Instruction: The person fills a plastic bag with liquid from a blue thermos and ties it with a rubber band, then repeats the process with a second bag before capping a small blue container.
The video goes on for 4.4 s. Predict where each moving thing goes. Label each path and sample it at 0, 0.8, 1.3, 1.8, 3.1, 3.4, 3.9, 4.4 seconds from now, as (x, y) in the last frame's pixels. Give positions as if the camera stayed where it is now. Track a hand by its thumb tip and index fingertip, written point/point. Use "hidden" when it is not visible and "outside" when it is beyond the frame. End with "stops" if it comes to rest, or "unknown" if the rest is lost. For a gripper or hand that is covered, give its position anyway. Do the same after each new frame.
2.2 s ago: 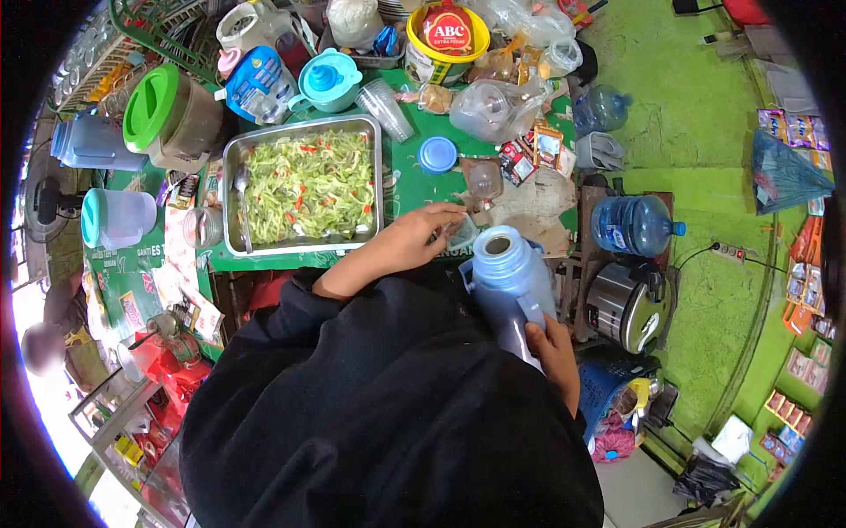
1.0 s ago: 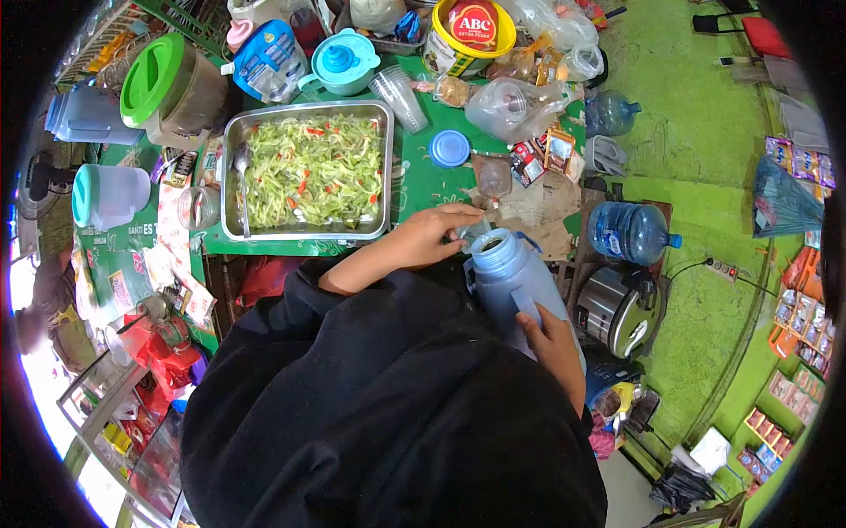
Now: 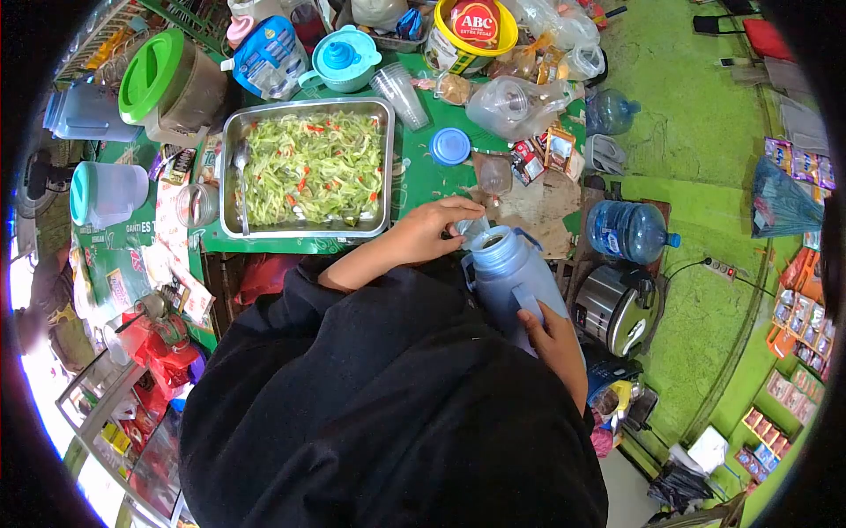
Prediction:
large blue thermos with handle: (518, 288) (518, 287) (517, 287) (551, 272) (615, 219) stops
small clear plastic drink bag: (472, 230) (470, 229) (469, 230) (455, 204) (456, 207) (455, 211) stops
thin red rubber band: hidden hidden hidden hidden hidden hidden (506, 199) (502, 224)
left hand: (458, 241)/(482, 215) (457, 240)/(481, 216) (458, 242)/(482, 216) (439, 208)/(460, 181) (438, 217)/(462, 191) (433, 221)/(459, 196) (433, 221)/(459, 197) (440, 223)/(464, 201)
right hand: (521, 312)/(523, 308) (521, 312)/(523, 308) (519, 312)/(522, 311) (593, 319)/(574, 326) (515, 153)/(517, 143) (517, 144)/(521, 146) (514, 187)/(513, 188) (505, 220)/(509, 217)

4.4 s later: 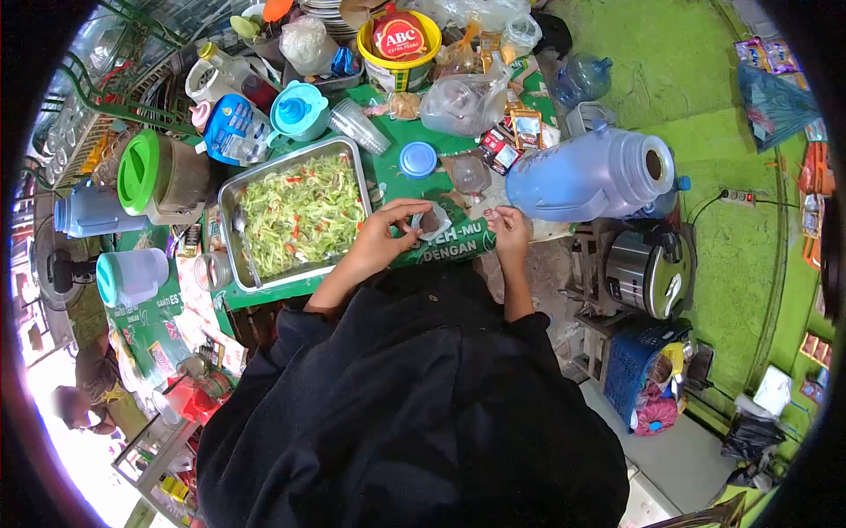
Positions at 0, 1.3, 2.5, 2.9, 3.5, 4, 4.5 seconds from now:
small clear plastic drink bag: (430, 223) (437, 223) (418, 208) (414, 217) (467, 141) (454, 127) (439, 180)
left hand: (416, 233)/(431, 207) (425, 221)/(413, 220) (405, 193)/(405, 186) (422, 243)/(436, 191) (456, 128)/(441, 134) (478, 105)/(457, 112) (433, 185)/(428, 191)
right hand: (493, 213)/(497, 209) (458, 221)/(472, 217) (423, 204)/(424, 175) (412, 221)/(413, 214) (489, 111)/(485, 104) (519, 71)/(512, 61) (509, 173)/(501, 166)

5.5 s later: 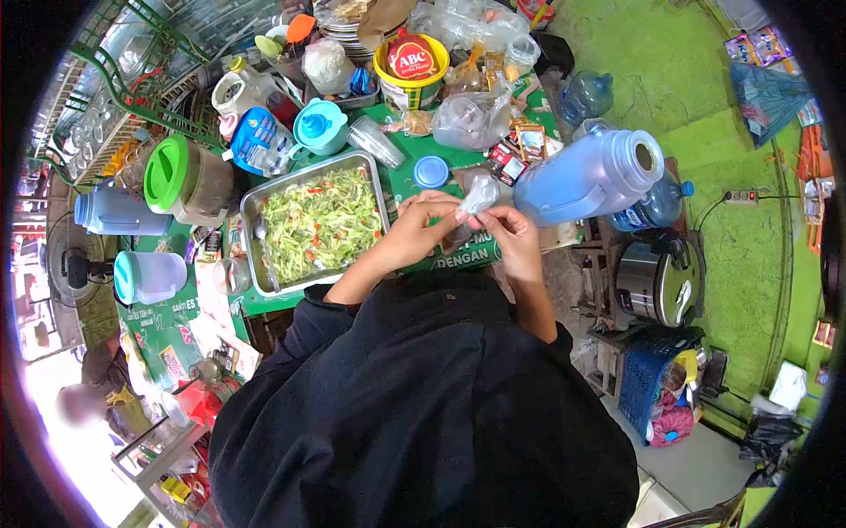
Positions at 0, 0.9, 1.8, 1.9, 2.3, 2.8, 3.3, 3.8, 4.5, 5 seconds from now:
small clear plastic drink bag: (467, 214) (476, 173) (525, 99) (536, 94) (539, 63) (626, 210) (460, 212) (474, 235) (463, 221) (460, 229)
thin red rubber band: hidden (502, 185) (577, 95) (577, 71) (588, 61) (517, 161) (472, 222) hidden hidden hidden
left hand: (462, 218)/(470, 223) (473, 172)/(482, 178) (565, 53)/(555, 70) (575, 40)/(563, 61) (567, 27)/(548, 40) (662, 145)/(634, 145) (440, 225)/(445, 224) (461, 242)/(466, 238) (463, 223)/(463, 223) (441, 208)/(450, 215)
right hand: (484, 213)/(479, 213) (508, 190)/(499, 189) (593, 126)/(595, 125) (593, 119)/(597, 116) (602, 98)/(604, 86) (576, 133)/(544, 122) (481, 224)/(476, 222) (503, 212)/(504, 204) (473, 217)/(467, 220) (481, 227)/(475, 226)

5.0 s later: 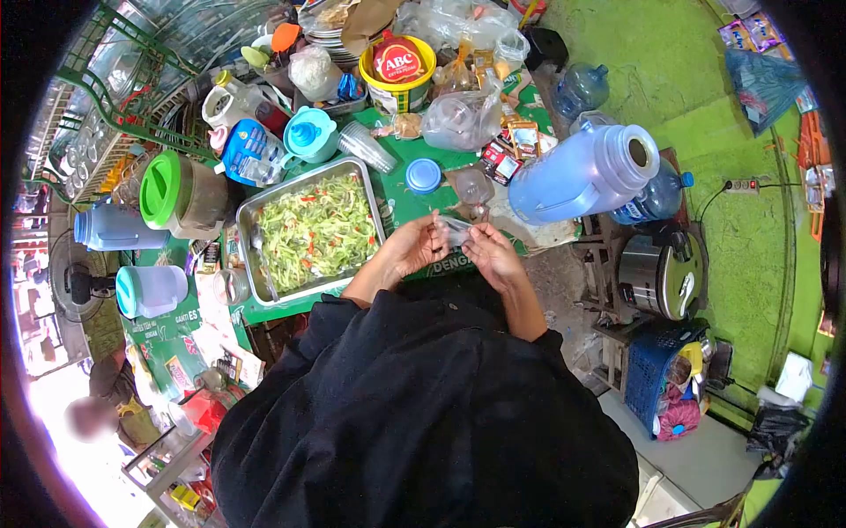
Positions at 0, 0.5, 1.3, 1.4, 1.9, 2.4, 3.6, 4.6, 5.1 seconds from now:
large blue thermos with handle: (583, 173) (583, 173) (586, 172) (586, 168) (550, 257) (524, 283) (528, 277) (524, 278) (584, 202)
small clear plastic drink bag: (453, 232) (454, 228) (459, 232) (460, 232) (463, 229) (468, 232) (475, 233) (470, 230) (454, 225)
left hand: (433, 211)/(443, 218) (442, 221)/(436, 202) (446, 232)/(459, 218) (446, 233)/(461, 220) (451, 235)/(469, 216) (456, 235)/(474, 218) (466, 238)/(482, 221) (457, 233)/(476, 215) (440, 226)/(459, 209)
right hand: (475, 230)/(469, 228) (477, 226)/(474, 215) (571, 209)/(548, 197) (591, 209)/(563, 203) (590, 287)/(580, 312) (530, 304)/(535, 310) (526, 291)/(534, 299) (548, 290)/(551, 317) (636, 254)/(602, 258)

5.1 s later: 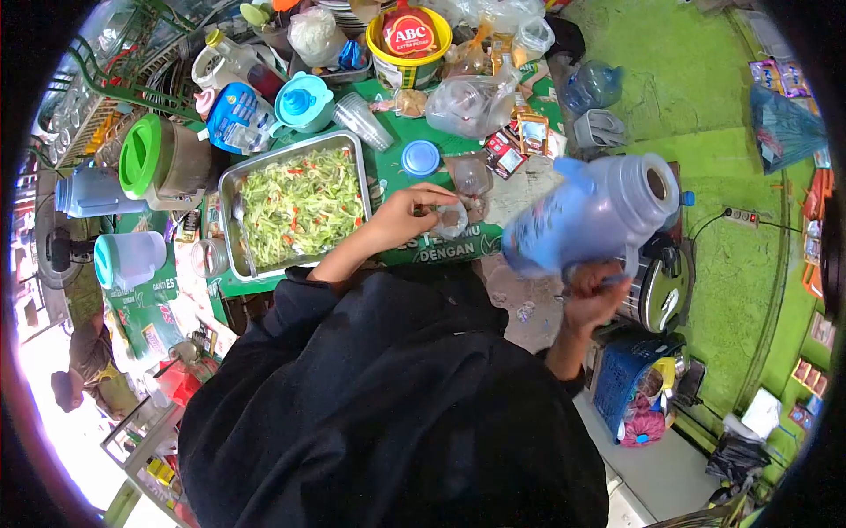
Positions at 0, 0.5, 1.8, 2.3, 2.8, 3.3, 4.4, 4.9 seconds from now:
large blue thermos with handle: (590, 216) (591, 187) stops
small clear plastic drink bag: (448, 219) (449, 222) (450, 226) (441, 210) (454, 220) (432, 192) (442, 215) (459, 206)
thin red rubber band: hidden hidden hidden hidden hidden hidden (459, 222) (474, 206)
left hand: (434, 219)/(456, 203) (432, 222)/(454, 204) (433, 226)/(442, 212) (445, 228)/(449, 199) (450, 230)/(459, 228) (417, 207)/(421, 216) (432, 232)/(445, 224) (458, 211)/(468, 208)
right hand: (634, 281)/(599, 277) (583, 235)/(552, 226) (472, 217)/(466, 207) (438, 220)/(437, 204) (465, 218)/(461, 212) (485, 216)/(491, 211) (470, 216)/(473, 216) (486, 203)/(484, 198)

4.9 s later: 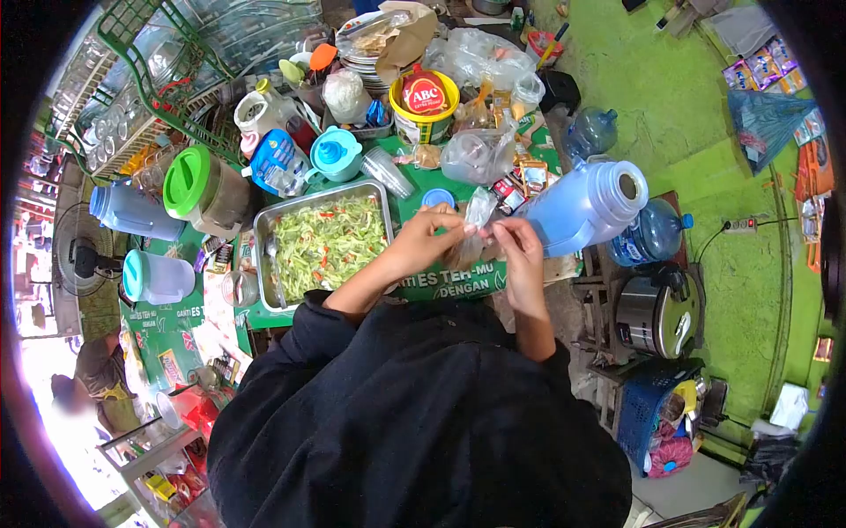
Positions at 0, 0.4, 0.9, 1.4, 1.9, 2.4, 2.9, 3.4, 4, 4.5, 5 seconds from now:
small clear plastic drink bag: (473, 230) (538, 276) (495, 235) (484, 330) (518, 213) (489, 220) (458, 237) (452, 255) (453, 246) (451, 246) (457, 257)
left hand: (472, 233)/(481, 232) (521, 242)/(536, 236) (488, 241)/(491, 234) (511, 306)/(518, 290) (506, 221)/(501, 217) (481, 214)/(478, 205) (456, 220)/(462, 223) (457, 235)/(454, 233) (451, 251)/(451, 242) stops
right hand: (495, 228)/(494, 226) (455, 250)/(481, 232) (525, 212)/(520, 208) (497, 214)/(494, 203) (467, 271)/(477, 233) (454, 274)/(466, 250) (502, 250)/(480, 245) (458, 254)/(461, 262) (451, 251)/(460, 244) (455, 254)/(463, 233) (481, 246)/(466, 247)

